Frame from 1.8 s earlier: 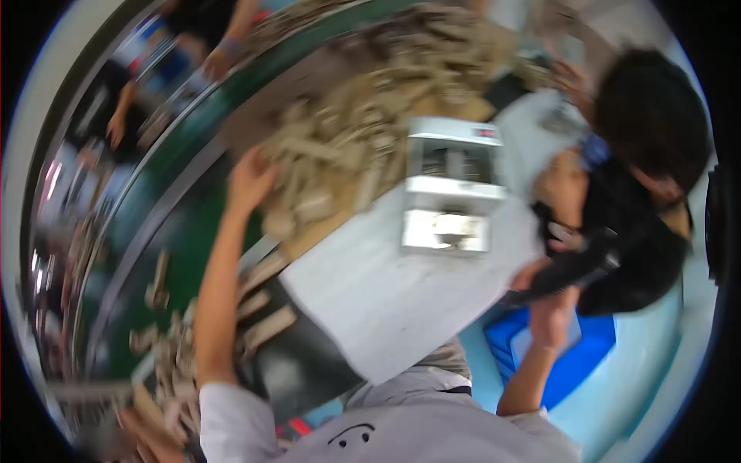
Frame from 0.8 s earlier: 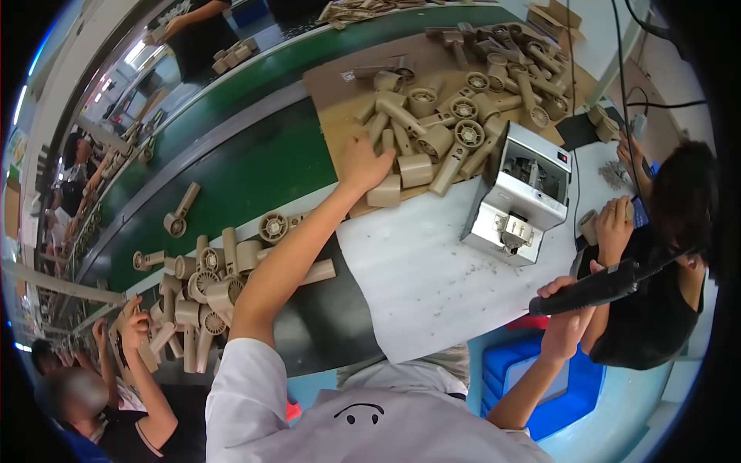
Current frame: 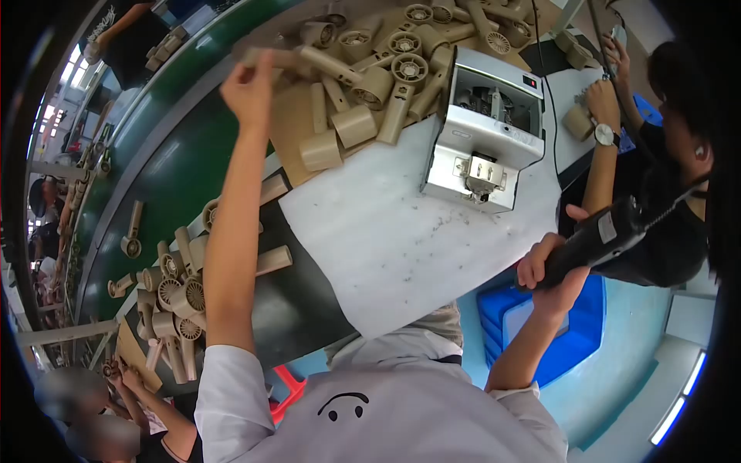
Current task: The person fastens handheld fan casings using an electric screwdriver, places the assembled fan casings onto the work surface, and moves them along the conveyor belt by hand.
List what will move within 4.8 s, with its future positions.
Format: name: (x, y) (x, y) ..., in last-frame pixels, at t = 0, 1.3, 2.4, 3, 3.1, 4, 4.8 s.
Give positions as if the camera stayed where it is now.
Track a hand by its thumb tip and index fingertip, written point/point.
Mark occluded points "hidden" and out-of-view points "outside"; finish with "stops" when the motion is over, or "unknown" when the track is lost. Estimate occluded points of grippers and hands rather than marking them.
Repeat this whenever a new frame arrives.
black electric screwdriver: (593, 241) (556, 174) (441, 238) (535, 160) (536, 160) (515, 153) (469, 252)
beige handheld fan casing: (264, 58) (344, 215) (348, 232) (340, 222) (341, 223) (349, 226) (348, 232)
left hand: (268, 55)/(265, 59) (405, 221)/(371, 234) (400, 248)/(395, 242) (391, 223)/(365, 232) (391, 223)/(364, 233) (395, 225)/(371, 234) (396, 229)/(371, 243)
right hand: (592, 275)/(573, 204) (607, 193)/(550, 119) (487, 318)/(471, 186) (584, 185)/(530, 115) (578, 177)/(534, 113) (549, 152)/(524, 104) (530, 324)/(507, 215)

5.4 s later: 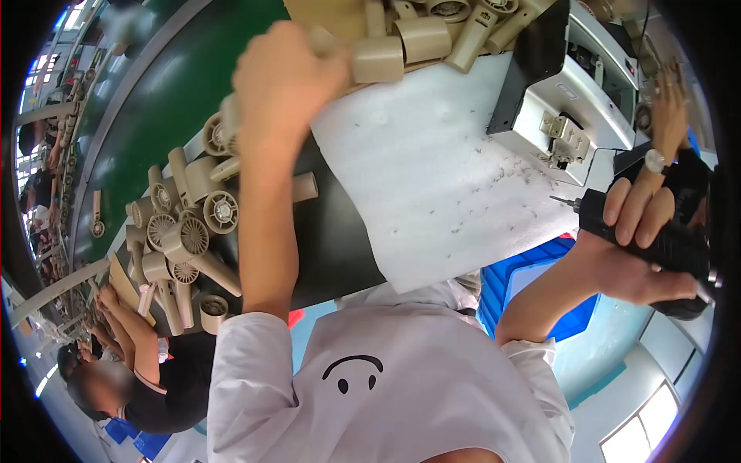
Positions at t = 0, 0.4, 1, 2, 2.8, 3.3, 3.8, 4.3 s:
black electric screwdriver: (643, 231) (660, 193) (652, 154) (623, 261) (635, 149) (617, 271) (631, 243) (685, 174)
beige handheld fan casing: (278, 79) (146, 152) stops
beige handheld fan casing: (376, 49) (376, 49) (395, 85) (434, 192) (423, 178) (430, 183) (437, 181) (622, 222)
left hand: (345, 56)/(318, 58) (385, 5)/outside (452, 91)/(418, 86) (487, 208)/(471, 210) (479, 184)/(454, 192) (480, 197)/(467, 195) (489, 193)/(470, 188) (627, 242)/(674, 188)
right hand: (683, 315)/(698, 207) (695, 249)/(688, 153) (686, 181)/(655, 118) (662, 365)/(692, 263) (690, 178)/(658, 121) (655, 364)/(688, 277) (669, 329)/(696, 213) (701, 227)/(690, 134)

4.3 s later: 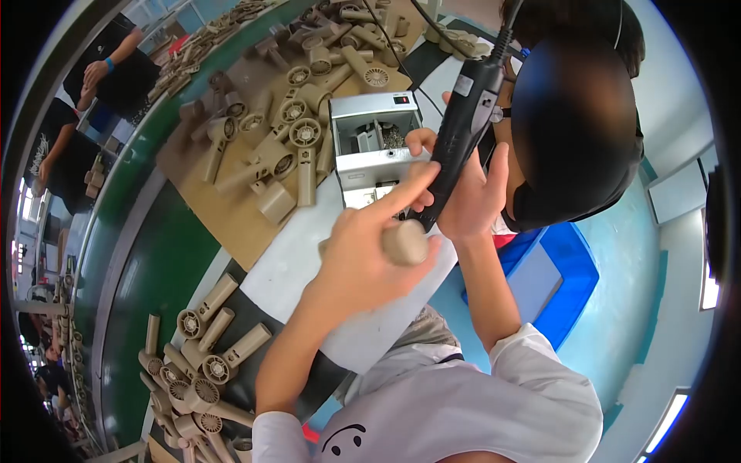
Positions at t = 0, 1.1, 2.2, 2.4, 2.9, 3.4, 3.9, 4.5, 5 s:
black electric screwdriver: (460, 133) (472, 132) (468, 139) (467, 157) (475, 167) (516, 167) (514, 176) (448, 164) (413, 165)
beige handheld fan casing: (373, 245) (388, 230) (366, 234) (332, 230) (184, 238) (146, 279) (154, 280) stops
beige handheld fan casing: (261, 166) (261, 166) (261, 166) (261, 166) hidden hidden hidden (265, 254) (304, 274)
left hand: (424, 240)/(430, 169) (451, 229)/(449, 161) (427, 225)/(428, 181) (388, 218)/(390, 205) (253, 186)/(256, 186) (173, 241)/(168, 238) (237, 172)/(235, 174) (291, 227)/(278, 250) (336, 252)/(318, 269)
right hand: (512, 142)/(445, 100) (497, 130)/(439, 101) (494, 141)/(432, 115) (497, 146)/(440, 123) (501, 166)/(452, 140) (513, 180)/(485, 163) (493, 206)/(470, 184) (506, 178)/(422, 122) (441, 178)/(400, 130)

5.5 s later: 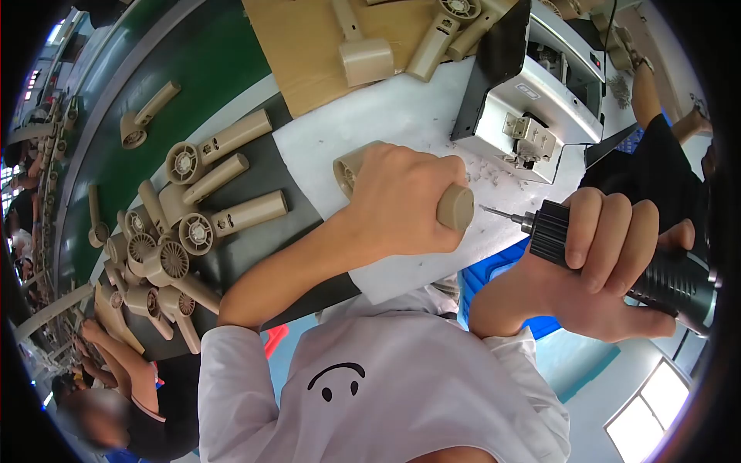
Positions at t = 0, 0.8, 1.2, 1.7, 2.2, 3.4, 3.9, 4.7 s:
black electric screwdriver: (619, 257) (624, 192) (605, 143) (600, 247) (581, 235) (598, 262) (575, 259) (632, 214)
beige handheld fan casing: (399, 189) (393, 178) (394, 175) (401, 189) (398, 190) (398, 187) (396, 193) (208, 74)
left hand: (458, 189)/(433, 199) (453, 183)/(428, 188) (450, 177)/(421, 184) (448, 213)/(443, 196) (451, 206)/(439, 200) (450, 201)/(432, 194) (452, 208)/(436, 200) (333, 3)/(307, 2)
right hand: (671, 324)/(692, 235) (672, 275)/(665, 165) (652, 175)/(607, 96) (652, 335)/(659, 239) (639, 332)/(649, 222) (636, 320)/(650, 260) (627, 337)/(640, 244) (671, 285)/(672, 183)

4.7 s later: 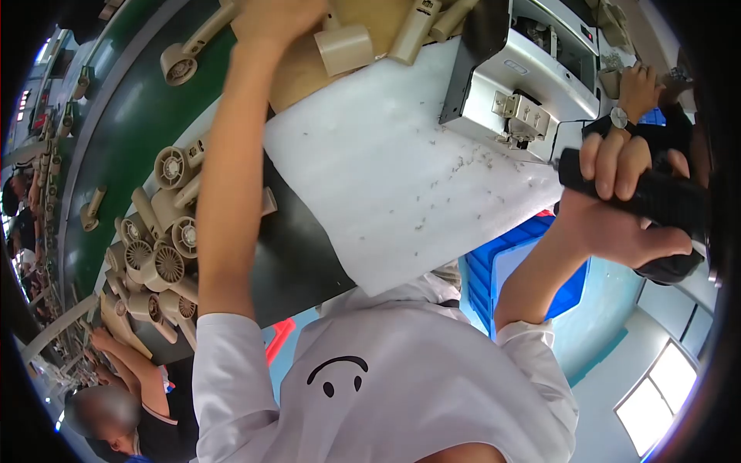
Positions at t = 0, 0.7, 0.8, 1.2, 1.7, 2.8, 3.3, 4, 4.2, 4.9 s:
black electric screwdriver: (637, 191) (612, 147) (615, 164) (604, 131) (608, 162) (604, 254) (591, 237) (613, 122) (618, 221) (592, 272)
beige handheld fan casing: (342, 43) (390, 127) (388, 145) (380, 171) (384, 176) (397, 189) (398, 187) (393, 180) (392, 183) (396, 186)
left hand: outside (448, 125)/(413, 136) (450, 136)/(411, 157) (444, 155)/(398, 183) (444, 166)/(405, 185) (450, 196)/(437, 198) (454, 197)/(442, 195) (452, 180)/(426, 188) (449, 184)/(423, 194) (454, 200)/(441, 191)
right hand: (681, 268)/(678, 155) (658, 209)/(617, 98) (660, 237)/(638, 119) (657, 187)/(608, 84) (664, 249)/(639, 130) (640, 351)/(611, 301) (643, 347)/(641, 264) (667, 164)/(611, 86) (681, 288)/(670, 184) (636, 374)/(667, 247)

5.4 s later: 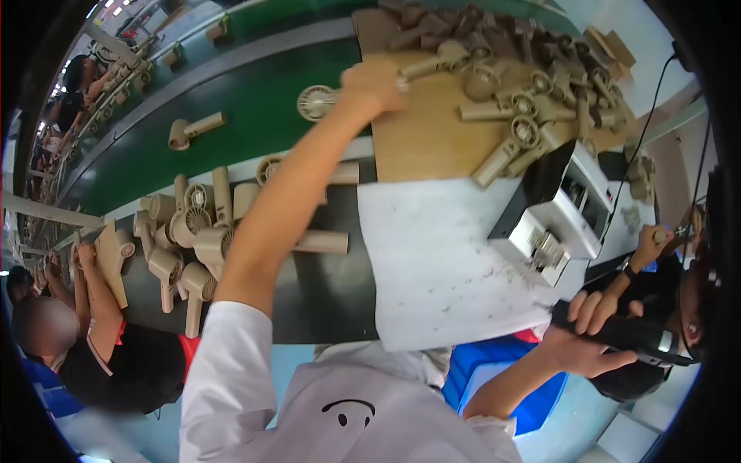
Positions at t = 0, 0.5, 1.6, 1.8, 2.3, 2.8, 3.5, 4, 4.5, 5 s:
black electric screwdriver: (619, 332) (613, 297) (580, 329) (569, 318) (574, 320) (565, 313) (596, 263) (591, 325) (574, 328) (564, 322)
beige handheld fan casing: (438, 60) (392, 74) (449, 264) stops
left hand: (407, 105)/(394, 84) (440, 69)/(420, 64) (485, 286)/(476, 282) (482, 289)/(477, 285) (483, 290)/(472, 284) (480, 292)/(474, 288) (489, 288)/(476, 285) (487, 286)/(472, 283) (486, 288)/(467, 286) (482, 290)/(472, 288)
right hand: (634, 360)/(636, 299) (638, 339)/(635, 267) (613, 381)/(619, 317) (604, 374)/(611, 309) (608, 371)/(612, 309) (608, 367)/(606, 303) (621, 281)/(603, 235) (624, 365)/(624, 308) (606, 377)/(611, 311) (596, 378)/(600, 307)

